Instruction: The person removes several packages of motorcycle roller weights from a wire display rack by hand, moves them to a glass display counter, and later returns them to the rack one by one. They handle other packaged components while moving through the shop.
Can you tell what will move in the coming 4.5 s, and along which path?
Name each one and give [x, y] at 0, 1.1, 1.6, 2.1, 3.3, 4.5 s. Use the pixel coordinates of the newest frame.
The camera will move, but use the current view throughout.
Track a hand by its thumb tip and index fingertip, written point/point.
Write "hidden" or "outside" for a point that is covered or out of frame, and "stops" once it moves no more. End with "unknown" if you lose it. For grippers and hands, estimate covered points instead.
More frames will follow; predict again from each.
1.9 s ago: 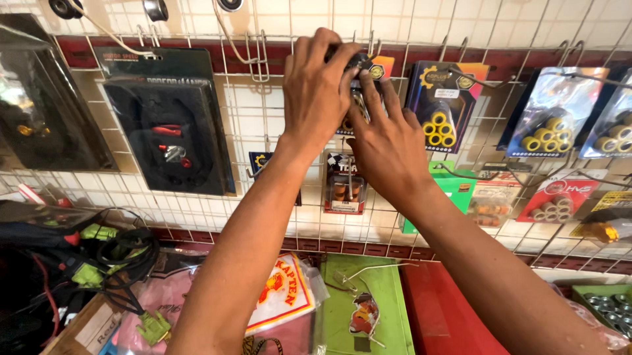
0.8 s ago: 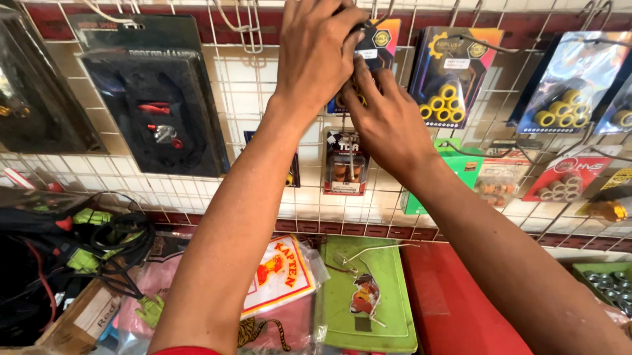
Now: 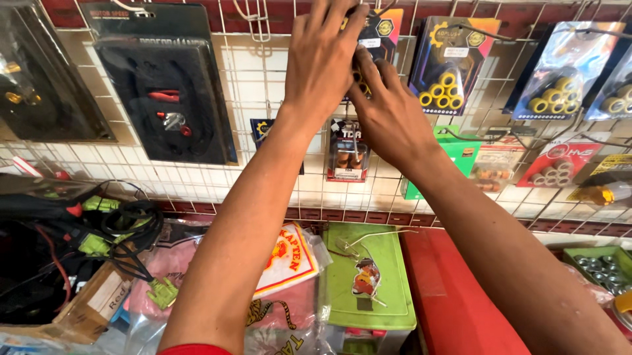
left hand: [346, 49]/[362, 5] [422, 226]/[441, 196] outside outside outside outside
right hand: [371, 107]/[351, 70] [435, 255]/[442, 213] outside outside outside outside

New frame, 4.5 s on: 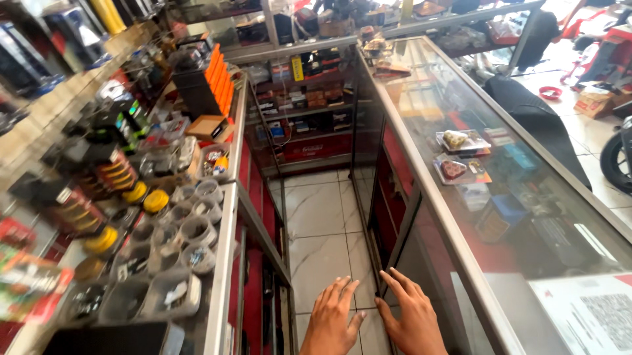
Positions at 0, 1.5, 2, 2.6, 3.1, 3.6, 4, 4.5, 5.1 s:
dark blister pack of yellow roller weights: [462, 141] [462, 141] [462, 141] [461, 137] [449, 128] [427, 156] [422, 209] outside outside
left hand: [364, 315]/[354, 280] [381, 158]/[388, 140] [433, 124]/[440, 113] [453, 131]/[458, 122] [438, 116]/[453, 113] [405, 145]/[425, 147] [406, 195]/[418, 200] [372, 332]/[385, 348] outside
right hand: [377, 301]/[382, 268] [388, 150]/[399, 135] [431, 134]/[447, 123] [439, 130]/[465, 127] [439, 115]/[470, 114] [438, 134]/[448, 137] [434, 188]/[445, 195] outside outside

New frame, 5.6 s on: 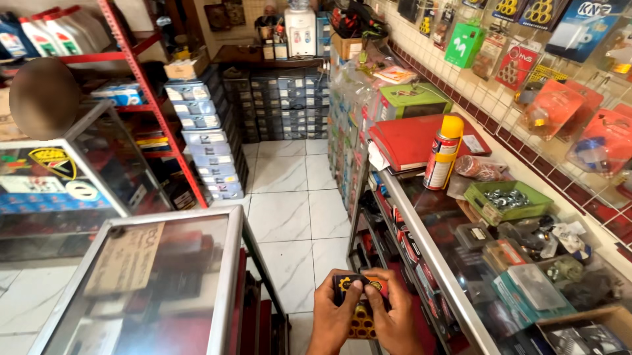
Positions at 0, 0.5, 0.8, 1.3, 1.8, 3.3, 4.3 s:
dark blister pack of yellow roller weights: [359, 307] [344, 256] [344, 207] [361, 161] [353, 138] [342, 84] [378, 66]
left hand: [359, 281]/[359, 284] [344, 239]/[344, 238] [343, 197]/[343, 194] [362, 153]/[361, 155] [356, 129]/[355, 132] [347, 77]/[345, 80] [382, 58]/[382, 61]
right hand: [368, 286]/[367, 274] [350, 240]/[352, 233] [351, 196]/[351, 191] [367, 155]/[369, 151] [361, 135]/[362, 132] [351, 85]/[354, 82] [392, 79]/[396, 75]

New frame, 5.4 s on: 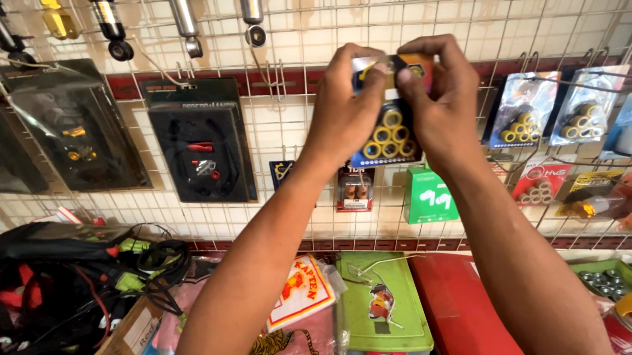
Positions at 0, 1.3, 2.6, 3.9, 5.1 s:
dark blister pack of yellow roller weights: [389, 110] [374, 115] [368, 104] [363, 110] [363, 110]
left hand: [381, 68]/[381, 66] [371, 74]/[372, 70] [356, 90]/[355, 73] [329, 188]/[328, 182] [316, 194]/[284, 166]
right hand: [400, 72]/[405, 52] [381, 81]/[386, 65] [373, 142]/[357, 111] [382, 157]/[370, 125] [357, 207]/[348, 175]

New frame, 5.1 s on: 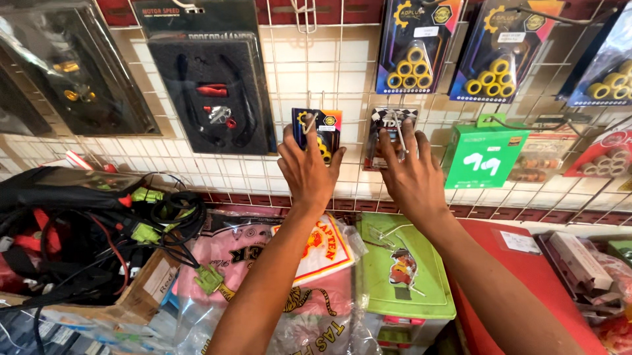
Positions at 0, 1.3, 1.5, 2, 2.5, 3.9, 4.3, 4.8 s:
left hand: [342, 151]/[308, 117] [410, 177]/[431, 155] [393, 181]/[420, 154] [391, 184]/[414, 158] [408, 201]/[427, 175] outside outside outside
right hand: [389, 169]/[383, 132] [470, 193]/[472, 139] [465, 190]/[468, 139] [462, 193]/[468, 141] [456, 201]/[478, 146] outside outside outside

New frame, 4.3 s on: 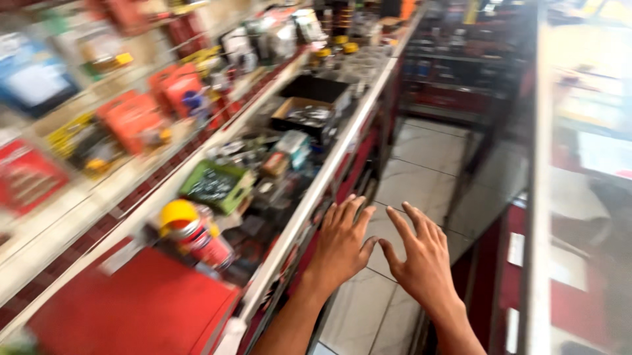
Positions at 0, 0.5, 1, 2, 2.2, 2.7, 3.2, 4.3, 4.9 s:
small blister pack of yellow roller weights: hidden [591, 68] [591, 68] [591, 68] [591, 68] [591, 68] [591, 68] [601, 61] [592, 40]
left hand: [374, 239]/[371, 206] [408, 191]/[410, 167] [418, 159]/[421, 140] [482, 100]/[492, 82] [488, 93]/[497, 77] [495, 58]/[503, 46] [515, 52]/[524, 41] [596, 61]/[609, 57] [601, 34]/[602, 36]
right hand: [382, 241]/[391, 208] [414, 195]/[426, 170] [426, 157]/[438, 135] [491, 90]/[505, 76] [494, 85]/[508, 71] [499, 57]/[513, 44] [525, 50]/[539, 41] [573, 46]/[600, 43] [600, 21]/[618, 10]

